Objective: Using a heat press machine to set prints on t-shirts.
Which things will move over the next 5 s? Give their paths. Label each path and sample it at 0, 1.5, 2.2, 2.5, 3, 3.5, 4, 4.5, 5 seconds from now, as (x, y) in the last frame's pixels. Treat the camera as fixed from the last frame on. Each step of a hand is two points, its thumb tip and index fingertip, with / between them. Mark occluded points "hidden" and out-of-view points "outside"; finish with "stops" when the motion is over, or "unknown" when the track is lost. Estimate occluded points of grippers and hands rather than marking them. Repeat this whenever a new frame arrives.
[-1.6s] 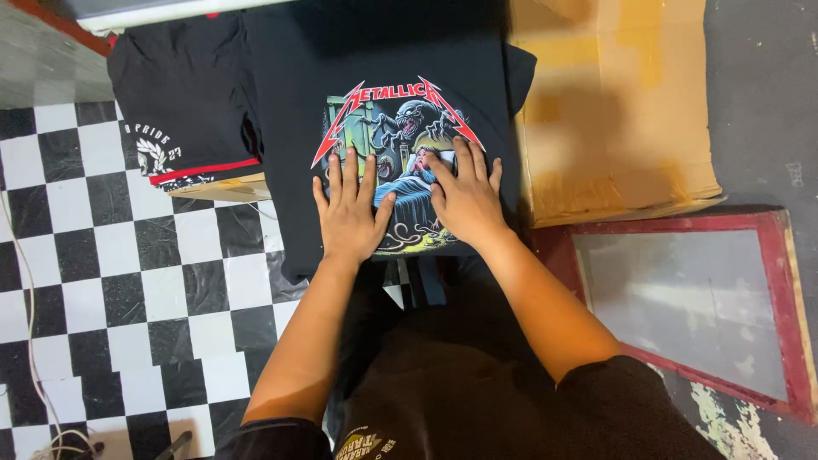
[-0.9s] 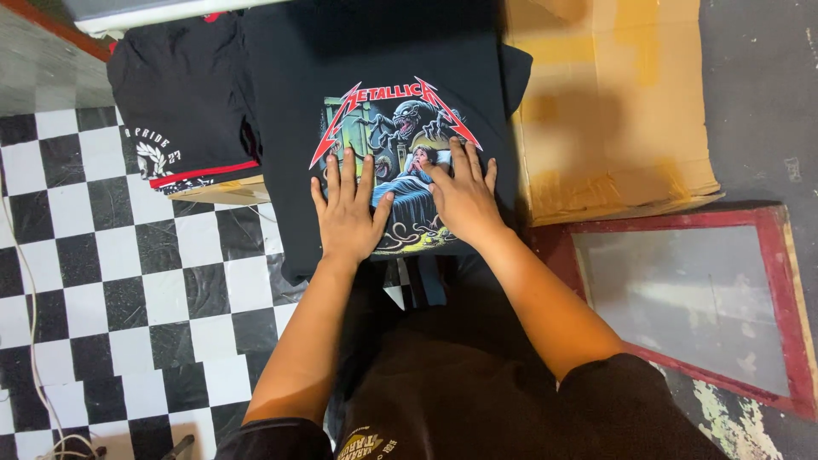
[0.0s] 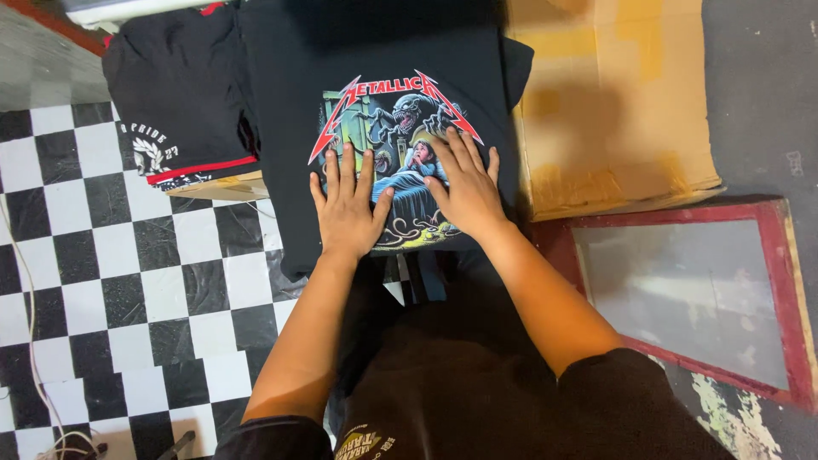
left hand: (389, 190)/(367, 151) (389, 189)/(368, 150) (389, 188)/(368, 150) (388, 189)/(367, 150) (374, 199)/(357, 160) (316, 215)/(283, 190) (318, 217)/(283, 191) (393, 197)/(368, 160) (400, 196)/(378, 158)
right hand: (427, 181)/(433, 139) (425, 181)/(424, 154) (425, 181)/(424, 148) (425, 181)/(425, 157) (427, 213)/(428, 173) (464, 199)/(473, 168) (417, 187)/(428, 146) (419, 195)/(430, 165) (419, 195)/(414, 162)

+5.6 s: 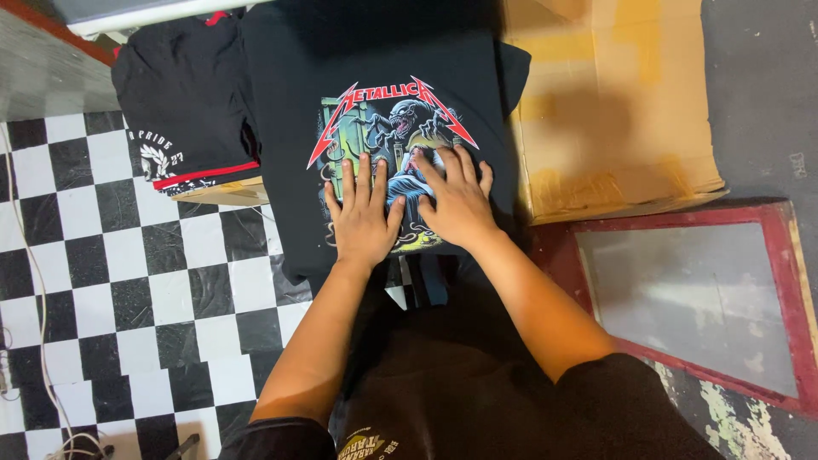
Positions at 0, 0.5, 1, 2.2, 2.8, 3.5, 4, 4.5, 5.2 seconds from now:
black Metallica t-shirt: (385, 134) (385, 134) (390, 146) (407, 165) (396, 181) stops
left hand: (402, 200)/(381, 162) (331, 225)/(300, 193) (271, 237)/(284, 240) (271, 250)/(272, 247) (219, 268)/(224, 260) (239, 258)/(227, 274) (215, 255)/(201, 230) (234, 255)/(220, 235) (412, 240)/(401, 215)
right hand: (421, 201)/(417, 158) (482, 199)/(493, 175) (528, 190)/(522, 185) (605, 173)/(607, 150) (585, 181)/(590, 164) (592, 188)/(598, 178) (599, 186)/(612, 165) (591, 195)/(595, 179) (409, 249)/(411, 221)

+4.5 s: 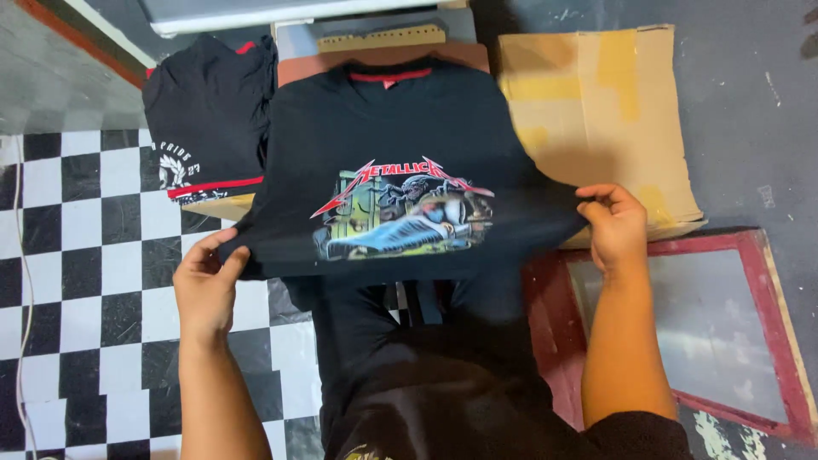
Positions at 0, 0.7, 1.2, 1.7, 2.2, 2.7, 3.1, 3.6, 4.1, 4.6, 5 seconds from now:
black Metallica t-shirt: (399, 183) (400, 181) (400, 181) (400, 181) (400, 181) (400, 175) (401, 171) (413, 200) (410, 127) (426, 173) (416, 203)
left hand: (245, 246)/(233, 227) (413, 242)/(404, 217) (407, 243)/(400, 231) (409, 224)/(401, 217) (404, 224)/(402, 219) (296, 222)/(275, 207) (270, 231)/(275, 238) (189, 203)/(195, 193) (54, 81)/(48, 84) (178, 172)/(129, 129) (196, 220)/(187, 206)
right hand: (579, 206)/(582, 191) (410, 250)/(413, 223) (414, 241)/(418, 228) (419, 228)/(424, 223) (419, 223)/(420, 222) (503, 191)/(520, 173) (524, 199)/(522, 202) (626, 166)/(622, 120) (741, 15)/outside (657, 123)/(693, 63) (635, 184)/(637, 167)

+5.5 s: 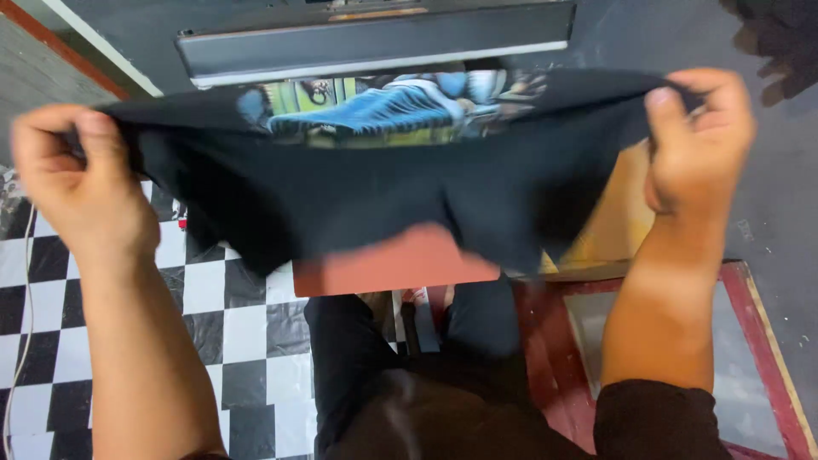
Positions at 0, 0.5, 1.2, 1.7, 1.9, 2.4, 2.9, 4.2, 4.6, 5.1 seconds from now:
black Metallica t-shirt: (396, 153) (387, 182) (391, 195) stops
left hand: (112, 121)/(109, 132) (261, 268)/(256, 263) (364, 274)/(354, 242) (401, 261)/(384, 240) (399, 263)/(383, 241) (399, 264)/(381, 240) (363, 268)/(349, 238) (396, 267)/(388, 240) stops
right hand: (655, 98)/(674, 89) (522, 249)/(518, 238) (434, 266)/(440, 233) (417, 257)/(430, 242) (422, 259)/(431, 243) (423, 260)/(423, 245) (424, 264)/(429, 232) (411, 269)/(404, 247) (423, 259)/(425, 233) (423, 260)/(431, 243)

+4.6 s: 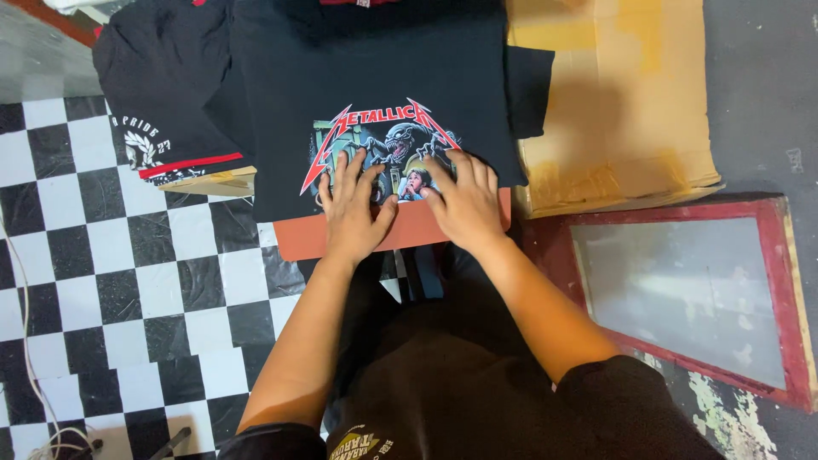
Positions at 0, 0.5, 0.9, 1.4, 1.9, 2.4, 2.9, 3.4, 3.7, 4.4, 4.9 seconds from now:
black Metallica t-shirt: (381, 110) (381, 110) (381, 110) (383, 105) (381, 74) (413, 149) (393, 136) (405, 219) (398, 186) (399, 183) (409, 186)
left hand: (396, 200)/(381, 167) (394, 200)/(380, 167) (331, 227)/(313, 190) (317, 211)/(303, 199) (242, 174)/(241, 173) (276, 230)/(272, 214) (206, 209)/(188, 212) (125, 281)/(118, 282) (191, 153)/(180, 158) (395, 181)/(390, 152) (377, 170)/(396, 149)
right hand: (426, 191)/(428, 158) (426, 192)/(436, 170) (479, 196)/(482, 166) (498, 183)/(499, 169) (552, 124)/(555, 115) (552, 206)/(560, 179) (593, 157)/(591, 147) (667, 240)/(666, 230) (573, 97)/(578, 102) (413, 170)/(417, 148) (460, 185)/(462, 161)

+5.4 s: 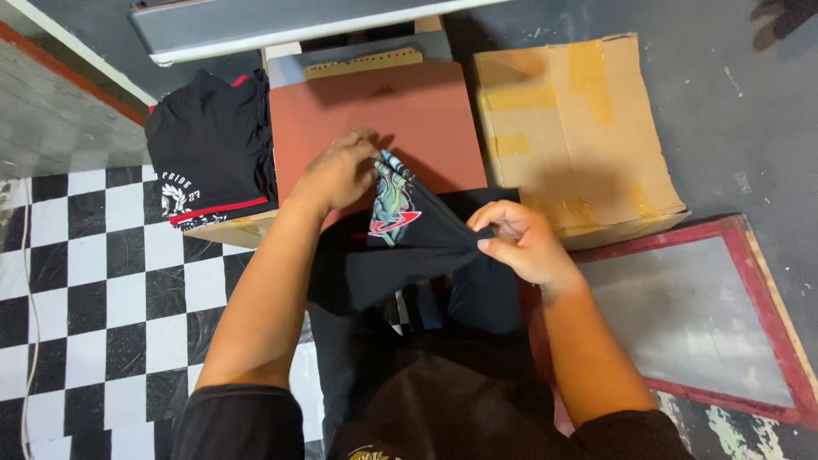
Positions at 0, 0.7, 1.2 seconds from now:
black Metallica t-shirt: (409, 236) (248, 330) (130, 411)
left hand: (369, 169)/(379, 155) (125, 370)/(92, 368) outside
right hand: (483, 247)/(480, 232) (361, 254)/(346, 243) (254, 317)/(236, 313)

